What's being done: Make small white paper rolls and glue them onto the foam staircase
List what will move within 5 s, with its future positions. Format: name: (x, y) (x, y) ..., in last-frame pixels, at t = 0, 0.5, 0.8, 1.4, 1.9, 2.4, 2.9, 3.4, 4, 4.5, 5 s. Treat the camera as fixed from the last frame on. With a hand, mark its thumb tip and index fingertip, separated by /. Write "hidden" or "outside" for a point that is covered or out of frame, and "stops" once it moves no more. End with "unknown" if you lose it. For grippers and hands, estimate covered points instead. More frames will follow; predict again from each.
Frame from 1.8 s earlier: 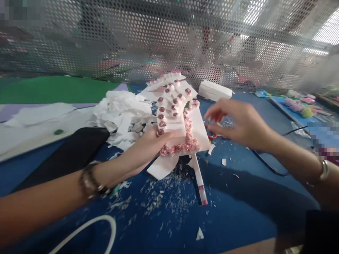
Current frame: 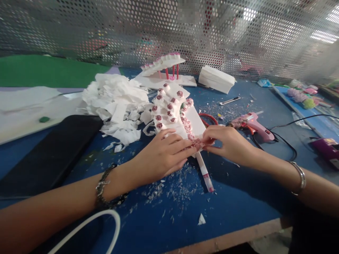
right hand: (204, 147)/(206, 146) (205, 146)/(202, 144) (202, 146)/(205, 147) (206, 146)/(205, 149) (207, 142)/(198, 142) (206, 143)/(197, 143) (208, 149)/(201, 150) (209, 148)/(202, 149) (213, 150)/(202, 148) (207, 108)/(194, 86) (180, 100)/(167, 87)

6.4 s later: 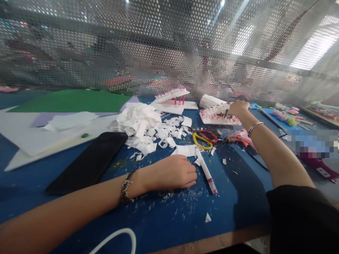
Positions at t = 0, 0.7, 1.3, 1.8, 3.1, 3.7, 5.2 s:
white paper strip: (185, 150) (188, 151) (189, 149) (182, 141) (189, 175) (189, 177) (193, 173)
white and pink marker pen: (206, 171) (206, 171) (210, 172) (212, 159) hidden (219, 167) (219, 167)
left hand: (195, 181)/(186, 181) (188, 157)/(184, 152) (185, 149)/(181, 147) (177, 134)/(179, 137) (168, 177)/(171, 180) (171, 195)/(171, 194) (170, 195)/(172, 197)
right hand: (228, 110)/(231, 107) (222, 114)/(226, 109) (207, 176)/(205, 169) (217, 163)/(218, 165) (216, 172)/(213, 172) (180, 209)/(183, 193) (182, 200)/(181, 197)

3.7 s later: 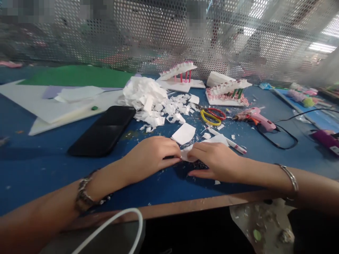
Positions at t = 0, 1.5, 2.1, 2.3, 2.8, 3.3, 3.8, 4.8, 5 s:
white paper strip: (199, 147) (202, 143) (205, 143) (205, 141) (198, 133) (201, 106) (189, 132) stops
left hand: (181, 161)/(180, 162) (180, 162)/(182, 164) (181, 163)/(182, 162) (181, 161)/(181, 161) (198, 116)/(189, 121) (198, 114)/(186, 115) (194, 158)/(190, 162) (192, 154)/(192, 156) (195, 161)/(194, 156)
right hand: (190, 173)/(192, 161) (191, 167)/(191, 165) (189, 166)/(192, 163) (190, 159)/(193, 161) (197, 118)/(202, 122) (206, 114)/(208, 120) (201, 159)/(198, 160) stops

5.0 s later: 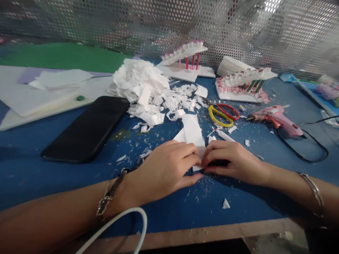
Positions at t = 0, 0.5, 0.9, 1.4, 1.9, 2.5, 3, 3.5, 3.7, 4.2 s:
white paper strip: (193, 136) (194, 134) (204, 154) (220, 134) (233, 119) (223, 119) (222, 123) (224, 120) stops
left hand: (199, 173)/(198, 166) (199, 167)/(197, 164) (201, 154)/(199, 158) (215, 121)/(212, 127) (223, 104)/(223, 110) (213, 107)/(211, 111) (215, 114)/(214, 113) (218, 106)/(216, 112) (218, 104)/(219, 102) (220, 101)/(220, 101)
right hand: (207, 170)/(204, 170) (206, 166)/(204, 167) (208, 160)/(204, 152) (229, 124)/(221, 124) (241, 106)/(231, 105) (224, 106)/(220, 107) (220, 109)/(221, 110) (228, 105)/(226, 108) (229, 104)/(226, 106) (231, 106)/(229, 108)

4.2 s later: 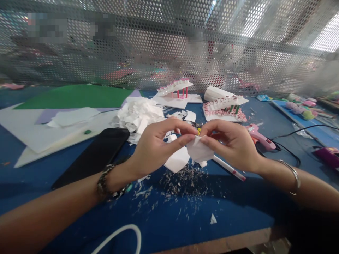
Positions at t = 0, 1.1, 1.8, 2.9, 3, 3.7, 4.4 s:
white paper strip: (199, 150) (201, 155) (199, 148) (202, 152) (201, 152) (202, 153) (200, 162)
left hand: (194, 136)/(194, 135) (197, 145)/(201, 142) (196, 137)/(198, 138) (196, 144)/(198, 140) (195, 144)/(196, 142) (195, 140)/(202, 141) (197, 142)/(202, 141)
right hand: (201, 139)/(201, 140) (201, 144)/(206, 145) (207, 145)/(195, 141) (206, 139)/(205, 139) (204, 141)/(204, 140) (201, 145)/(204, 144) (197, 153)/(202, 132)

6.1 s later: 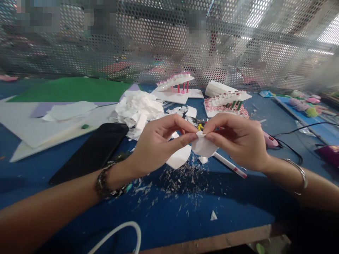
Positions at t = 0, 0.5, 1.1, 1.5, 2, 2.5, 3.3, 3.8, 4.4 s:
white paper strip: (203, 145) (202, 146) (203, 149) (201, 148) (205, 149) (208, 151) (205, 147) (205, 147) (206, 150)
left hand: (199, 138)/(196, 137) (199, 138)/(201, 141) (201, 146)/(203, 147) (200, 140)/(201, 140) (202, 142)/(202, 146) (201, 144)/(203, 147) (198, 140)/(205, 143) (197, 138)/(205, 141) (198, 140)/(200, 139)
right hand: (205, 136)/(206, 137) (204, 142)/(209, 141) (203, 146)/(208, 141) (206, 147)/(205, 143) (212, 145)/(205, 143) (205, 145)/(208, 145) (206, 141)/(209, 142) (207, 139)/(209, 139) (206, 140)/(208, 140)

